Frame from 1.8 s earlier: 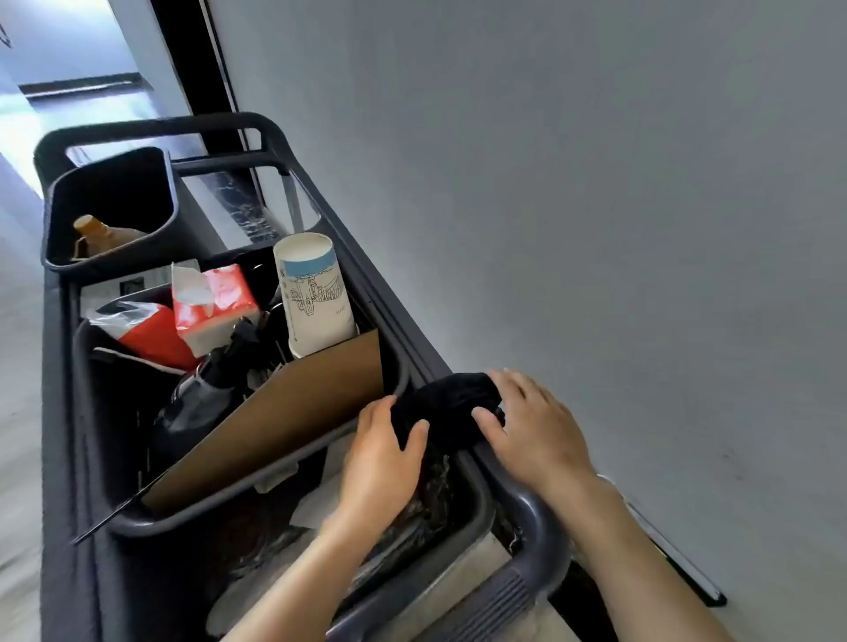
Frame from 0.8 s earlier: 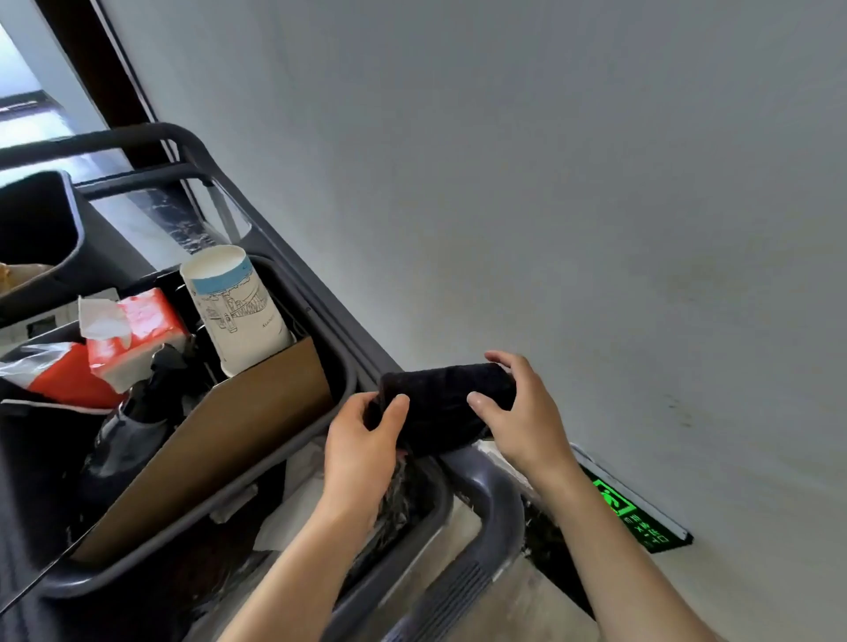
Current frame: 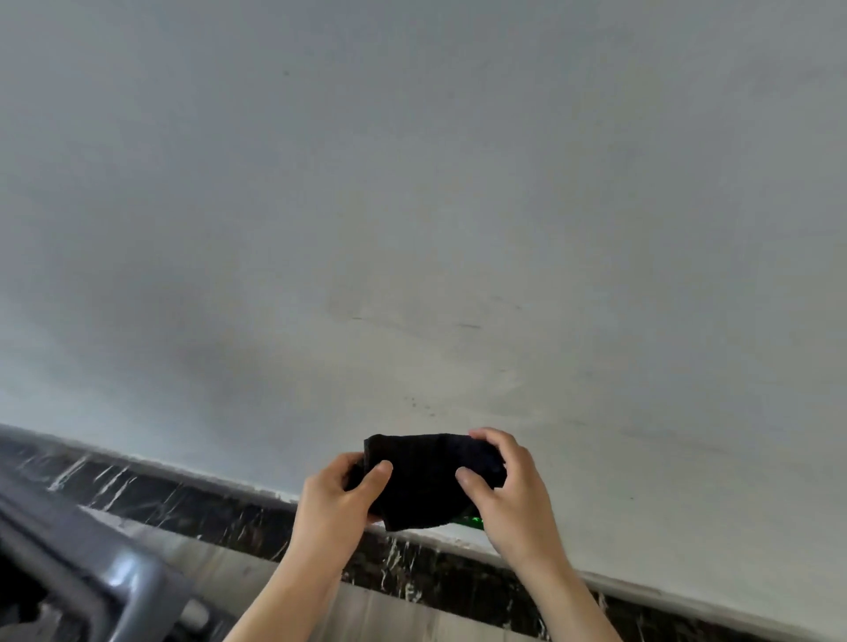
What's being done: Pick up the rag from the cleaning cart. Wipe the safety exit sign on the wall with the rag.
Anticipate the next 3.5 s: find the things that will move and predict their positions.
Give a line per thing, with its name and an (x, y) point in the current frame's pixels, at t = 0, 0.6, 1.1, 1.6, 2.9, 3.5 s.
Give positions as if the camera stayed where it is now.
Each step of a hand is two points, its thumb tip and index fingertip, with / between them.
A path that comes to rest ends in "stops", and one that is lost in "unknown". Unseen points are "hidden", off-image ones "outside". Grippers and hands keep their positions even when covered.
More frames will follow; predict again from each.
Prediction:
black cloth rag: (426, 479) (438, 517) (427, 522) (436, 514) (435, 482) (495, 498)
left hand: (382, 466)/(385, 464) (414, 501)/(419, 496) (410, 504)/(414, 502) (395, 455)/(390, 436) (419, 415)/(417, 392) (419, 415)/(417, 393)
right hand: (457, 471)/(464, 436) (454, 526)/(455, 510) (439, 520)/(433, 511) (442, 516)/(442, 503) (425, 518)/(428, 489) (490, 534)/(485, 501)

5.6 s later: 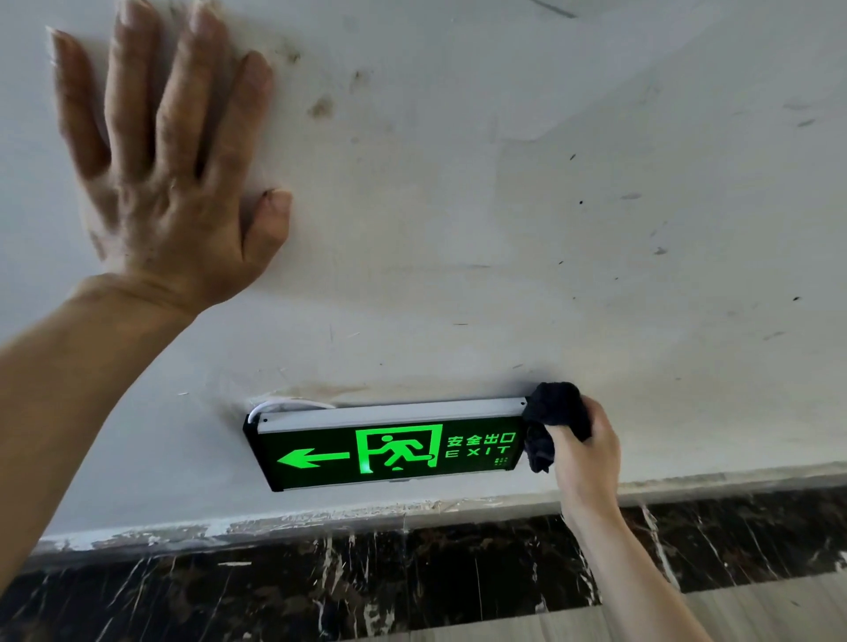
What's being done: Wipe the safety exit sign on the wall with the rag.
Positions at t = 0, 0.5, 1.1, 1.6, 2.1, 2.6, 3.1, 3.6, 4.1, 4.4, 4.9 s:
black cloth rag: (552, 418) (524, 464) (497, 512) (458, 493) (301, 521) (410, 536) (501, 457) (374, 464) (235, 487) (406, 509) (488, 472)
right hand: (540, 402)/(555, 395) (525, 457)/(520, 449) (511, 506)/(511, 500) (468, 486)/(466, 473) (303, 525)/(296, 507) (424, 512)/(424, 494) (541, 433)/(534, 433) (399, 444)/(410, 442) (265, 463)/(264, 457) (437, 490)/(442, 476) (509, 452)/(508, 448)

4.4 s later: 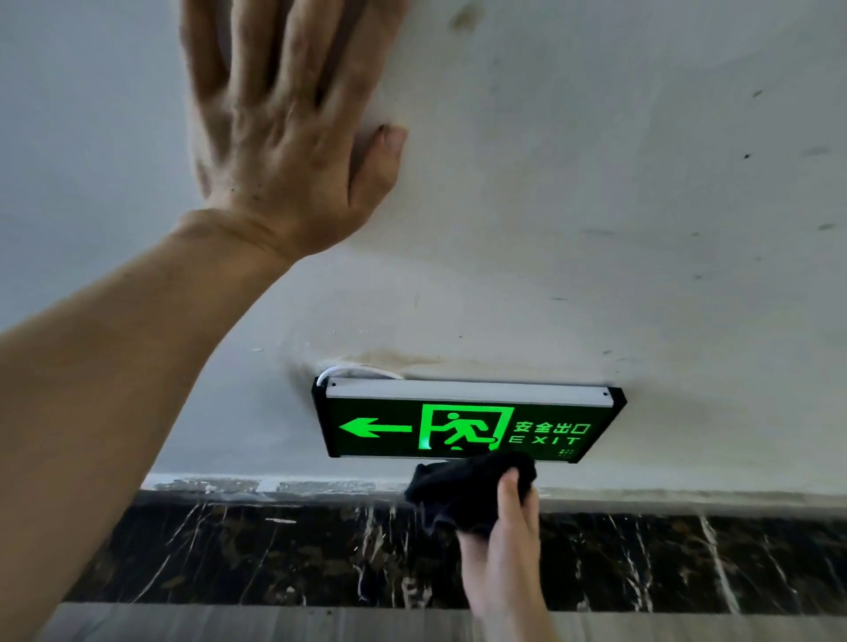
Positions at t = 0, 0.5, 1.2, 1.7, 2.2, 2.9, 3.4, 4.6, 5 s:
black cloth rag: (467, 490) (556, 462) (359, 459) (309, 452) (327, 486) (444, 525) (246, 466) (328, 468) (376, 540)
left hand: (383, 94)/outside (378, 98)/outside (379, 97)/outside (383, 97)/outside (379, 115)/outside (442, 531)/(438, 470) (242, 445)/(238, 446) (316, 471)/(320, 452) (367, 543)/(373, 519)
right hand: (502, 474)/(506, 461) (580, 444)/(581, 439) (387, 435)/(386, 440) (310, 428)/(321, 430) (338, 456)/(346, 440) (430, 475)/(429, 467) (466, 127)/outside (452, 117)/outside (449, 114)/outside

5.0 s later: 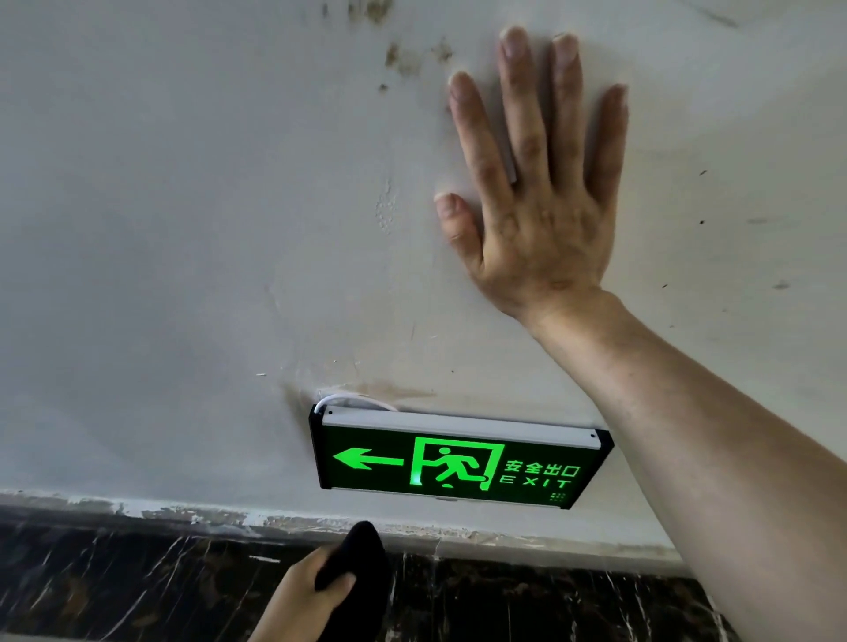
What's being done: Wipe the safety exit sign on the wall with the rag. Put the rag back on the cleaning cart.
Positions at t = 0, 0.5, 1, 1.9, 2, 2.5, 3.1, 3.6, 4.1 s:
black cloth rag: (360, 580) (368, 542) (453, 588) hidden hidden hidden hidden hidden hidden
left hand: (351, 583)/(359, 556) (364, 516)/(367, 500) (458, 544)/(454, 516) unknown
right hand: (447, 176)/(473, 77) (457, 217)/(481, 102) (485, 519)/(483, 479) unknown

